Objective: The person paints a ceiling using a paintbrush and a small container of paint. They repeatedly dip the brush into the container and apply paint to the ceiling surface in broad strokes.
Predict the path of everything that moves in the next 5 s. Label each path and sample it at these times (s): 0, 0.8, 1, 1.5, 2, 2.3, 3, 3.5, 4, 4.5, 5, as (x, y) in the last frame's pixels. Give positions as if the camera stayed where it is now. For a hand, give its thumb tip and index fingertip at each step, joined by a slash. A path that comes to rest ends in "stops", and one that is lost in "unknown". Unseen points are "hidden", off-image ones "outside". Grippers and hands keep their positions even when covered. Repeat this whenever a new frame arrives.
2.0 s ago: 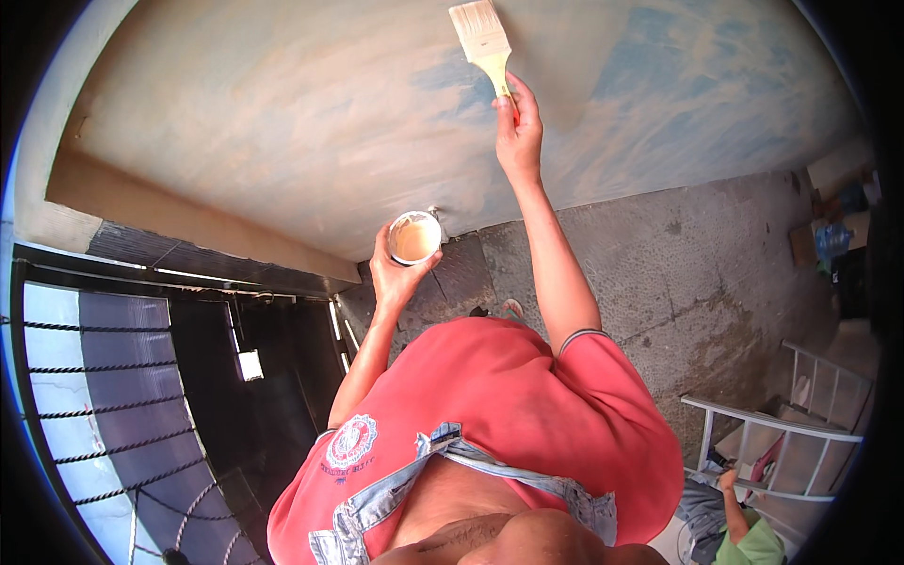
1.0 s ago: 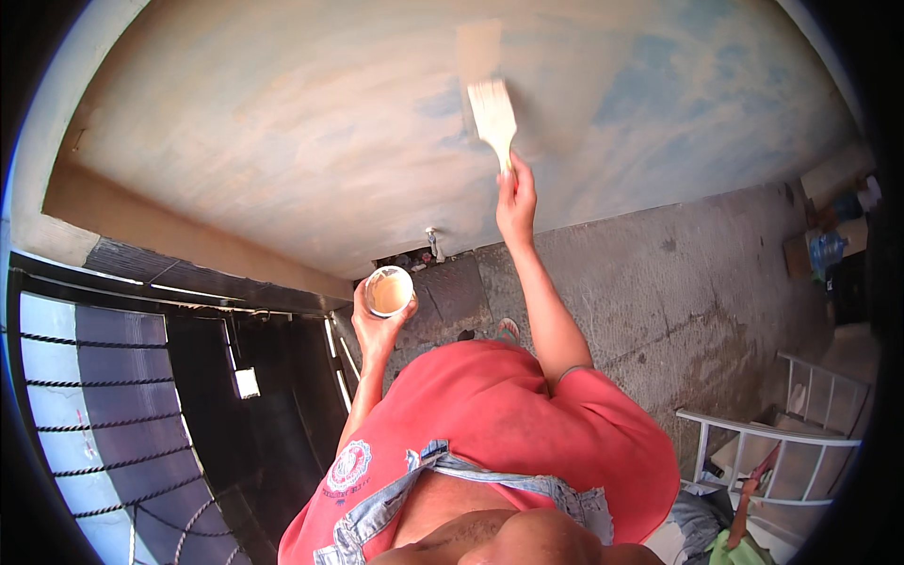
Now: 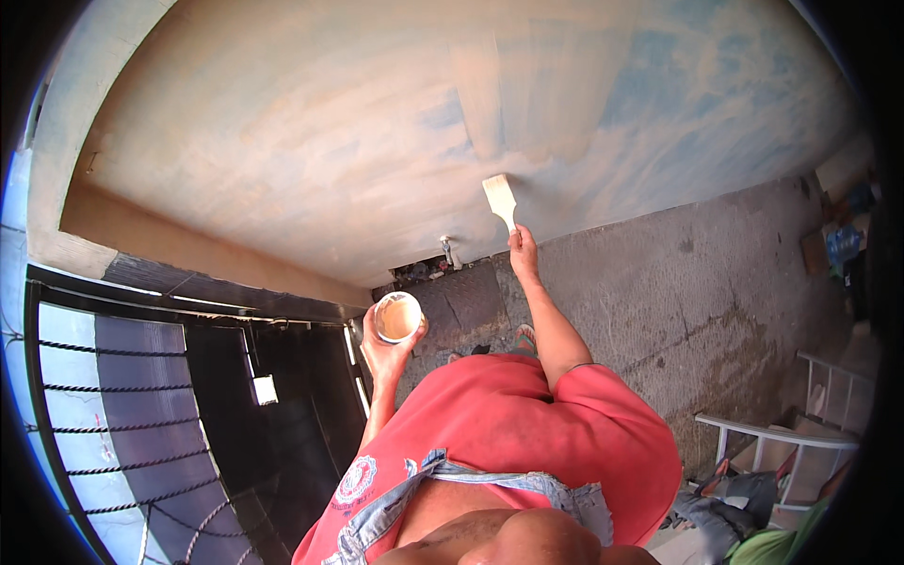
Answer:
wide paintbrush with yellow and orange handle: (504, 208) (503, 184) (504, 216) (445, 91) (495, 199) (491, 203) (418, 85) (444, 173) (412, 85) (425, 121) (408, 116)
small white cup of beige paint: (397, 316) (393, 327) (386, 324) (391, 315) (397, 323) (385, 308) (380, 280) (366, 263) (366, 229) (364, 205) (342, 184)
left hand: (423, 329)/(380, 305) (419, 339)/(374, 313) (415, 335)/(370, 310) (418, 327)/(374, 300) (425, 334)/(380, 308) (411, 321)/(366, 297) (404, 292)/(365, 266) (388, 275)/(349, 254) (385, 238)/(352, 219) (381, 214)/(349, 198) (359, 190)/(329, 179)
right hand: (512, 229)/(513, 224) (509, 208)/(509, 201) (510, 231)/(510, 228) (463, 138)/(462, 121) (500, 216)/(499, 214) (496, 219)/(494, 217) (432, 127)/(428, 93) (454, 211)/(453, 179) (418, 125)/(420, 92) (429, 152)/(431, 125) (413, 144)/(415, 119)

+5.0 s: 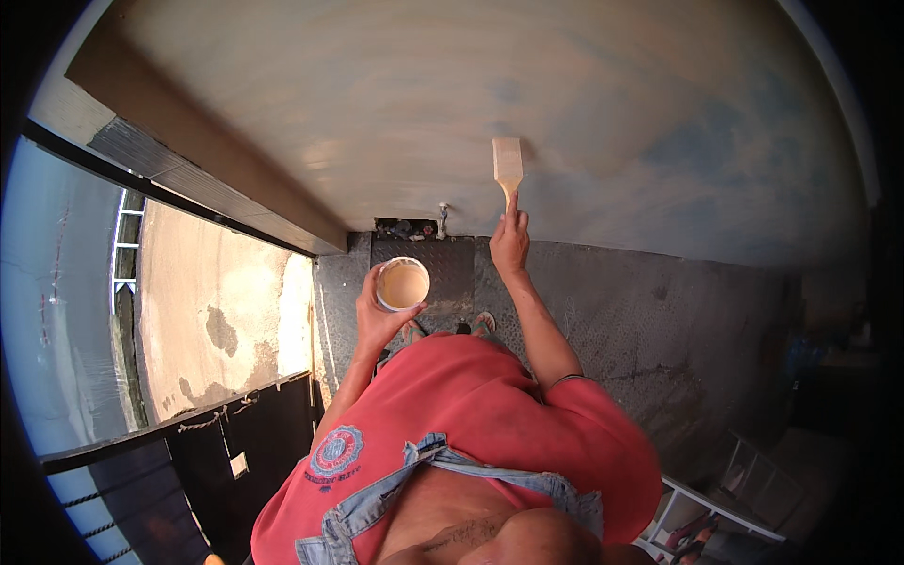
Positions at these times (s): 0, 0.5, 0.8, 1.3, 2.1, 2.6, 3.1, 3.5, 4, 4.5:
wide paintbrush with yellow and orange handle: (508, 178) (512, 126) (497, 194) (540, 49) (542, 227) (624, 362) (653, 363) (728, 297) (719, 268) (782, 219)
small white cup of beige paint: (403, 284) (397, 257) (392, 256) (433, 237) (455, 262) (558, 272) (614, 290) (657, 278) (675, 294) (646, 310)
left hand: (424, 304)/(386, 265) (419, 279)/(381, 238) (418, 278)/(377, 234) (452, 259)/(416, 214) (476, 287)/(438, 239) (571, 299)/(549, 245) (623, 321)/(617, 263) (668, 307)/(648, 253) (692, 311)/(659, 275) (663, 330)/(631, 292)
right hand: (502, 218)/(518, 190) (502, 166)/(518, 137) (497, 222)/(507, 194) (529, 101)/(551, 68) (541, 254)/(549, 230) (614, 366)/(618, 361) (649, 376)/(652, 371) (721, 317)/(722, 310) (723, 286)/(723, 275) (772, 252)/(786, 234)

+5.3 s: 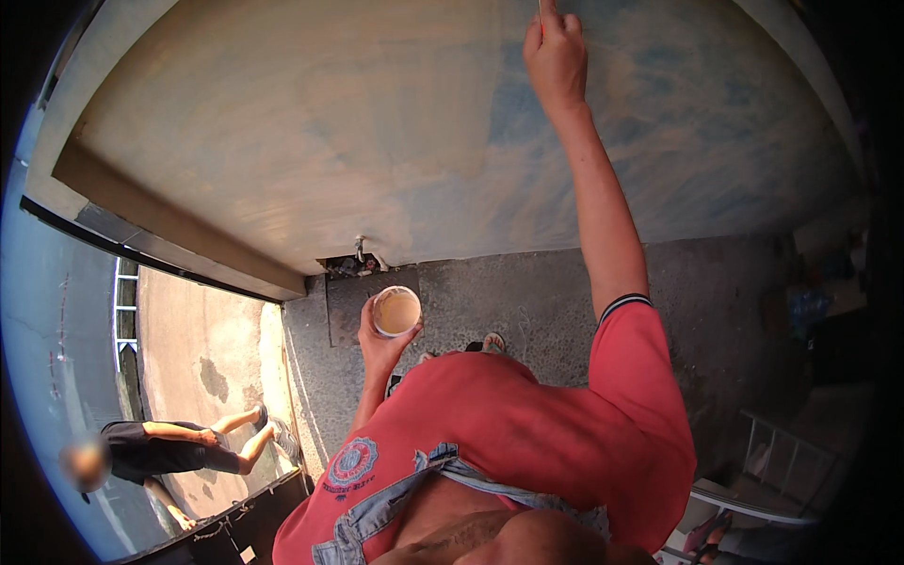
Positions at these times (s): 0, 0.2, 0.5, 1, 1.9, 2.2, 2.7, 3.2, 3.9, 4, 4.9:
wide paintbrush with yellow and orange handle: (544, 4) (537, 24) (551, 28) (537, 76) (542, 325) (536, 319) (536, 328) (537, 329) (531, 324) (529, 323) (527, 289)
small white cup of beige paint: (395, 311) (392, 312) (389, 313) (395, 314) (409, 301) (414, 296) (411, 308) (406, 316) (401, 319) (401, 319) (413, 310)
left hand: (419, 324)/(381, 295) (415, 325)/(375, 296) (414, 326)/(372, 298) (421, 327)/(376, 298) (436, 314)/(386, 276) (440, 313)/(386, 279) (440, 322)/(380, 295) (435, 328)/(373, 305) unknown
right hand: (540, 23)/outside (532, 73)/(538, 40) (548, 72)/(555, 33) (539, 121)/(544, 88) (544, 334)/(539, 341) (543, 329)/(540, 337) (536, 340)/(535, 346) (537, 339)/(535, 346) (533, 336)/(532, 342) (531, 334)/(530, 341) (531, 304)/(532, 311)

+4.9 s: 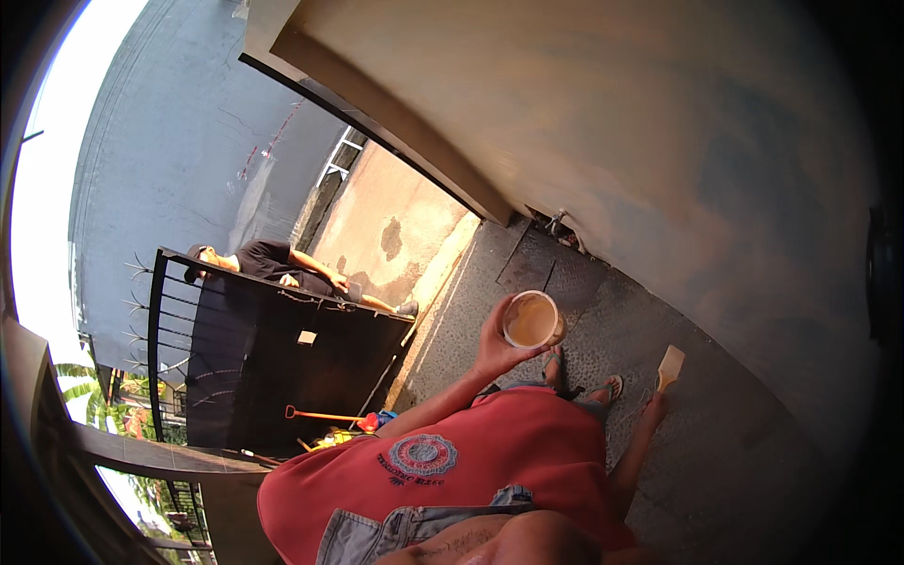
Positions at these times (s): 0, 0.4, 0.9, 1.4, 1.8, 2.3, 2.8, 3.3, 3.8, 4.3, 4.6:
wide paintbrush with yellow and orange handle: (667, 374) (671, 331) (630, 310) (564, 269) (567, 287) (571, 311) (598, 351) (620, 365) (630, 371) (635, 383) (631, 392)
small white cup of beige paint: (533, 321) (543, 315) (513, 306) (467, 295) (462, 298) (469, 321) (476, 335) (484, 342) (481, 343) (475, 355) (470, 360)
left hand: (547, 347)/(517, 293) (560, 342)/(529, 289) (530, 326)/(501, 283) (480, 317)/(461, 274) (474, 320)/(455, 278) (482, 346)/(465, 297) (488, 364)/(472, 310) (494, 373)/(480, 313) (491, 375)/(477, 315) (485, 384)/(470, 326) (480, 390)/(465, 331)
right hand: (658, 391)/(653, 397) (669, 357)/(665, 364) (627, 342)/(622, 341) (561, 309)/(561, 307) unknown

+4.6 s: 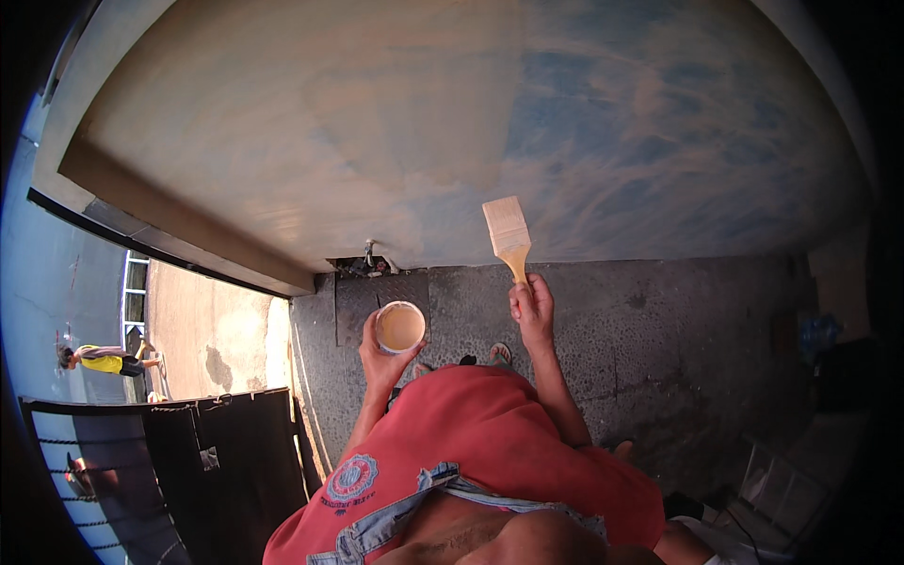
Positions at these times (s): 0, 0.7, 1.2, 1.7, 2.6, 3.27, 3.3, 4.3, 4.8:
wide paintbrush with yellow and orange handle: (513, 249) (587, 58) (546, 15) (530, 173) (540, 122) (516, 237) (516, 235) (598, 131) (638, 108)
small white cup of beige paint: (400, 328) (400, 327) (398, 330) (393, 334) (398, 342) (393, 349) (392, 352) (385, 385) (383, 397)
left hand: (423, 343)/(381, 311) (424, 343)/(382, 310) (423, 344)/(381, 315) (418, 349)/(374, 319) (424, 357)/(379, 323) (419, 363)/(374, 333) (419, 363)/(374, 333) (408, 400)/(365, 370) (407, 410)/(364, 381)
right hand: (518, 283)/(515, 282) (590, 103)/(573, 102) (548, 49)/(535, 54) (533, 195)/(526, 201) (540, 149)/(529, 154) (516, 243)/(512, 252) (516, 239)/(511, 249) (619, 163)/(595, 163) (638, 107)/(623, 83)

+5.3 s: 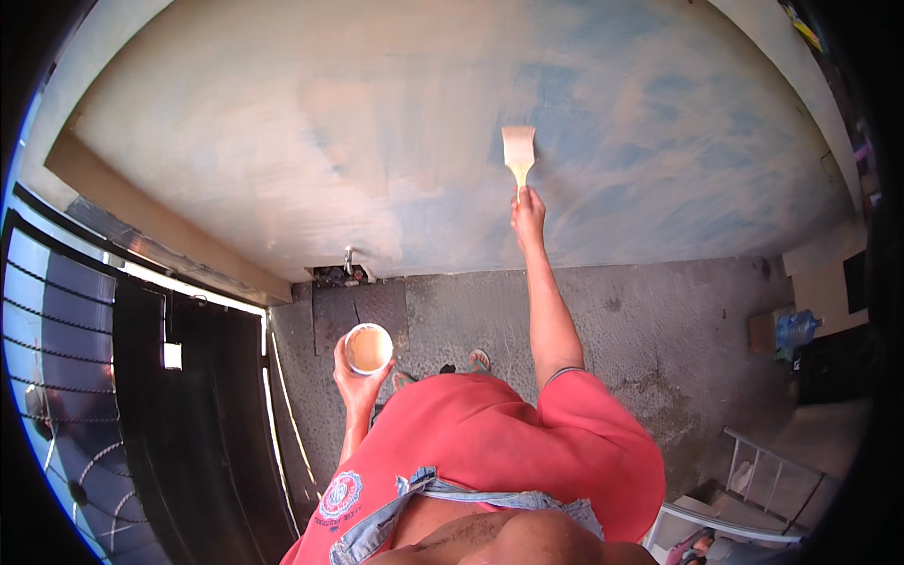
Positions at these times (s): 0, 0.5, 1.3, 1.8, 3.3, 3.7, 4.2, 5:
wide paintbrush with yellow and orange handle: (520, 162) (522, 211) (551, 13) (523, 149) (505, 247) (413, 256) (381, 260) (382, 259)
small white cup of beige paint: (367, 349) (377, 344) (377, 338) (375, 335) (389, 303) (394, 300) (391, 292) (390, 287)
left hand: (393, 360)/(351, 334) (403, 357)/(361, 329) (403, 351)/(361, 322) (400, 349)/(357, 322) (410, 317)/(372, 283) (414, 314)/(378, 278) (409, 310)/(375, 276) (409, 305)/(375, 269)
right hand: (523, 186)/(512, 189) (526, 236)/(527, 230) (548, 44)/(556, 16) (515, 189)/(526, 162) (547, 221)/(541, 221) (416, 226)/(419, 224) (377, 251)/(382, 244) (378, 254)/(382, 248)

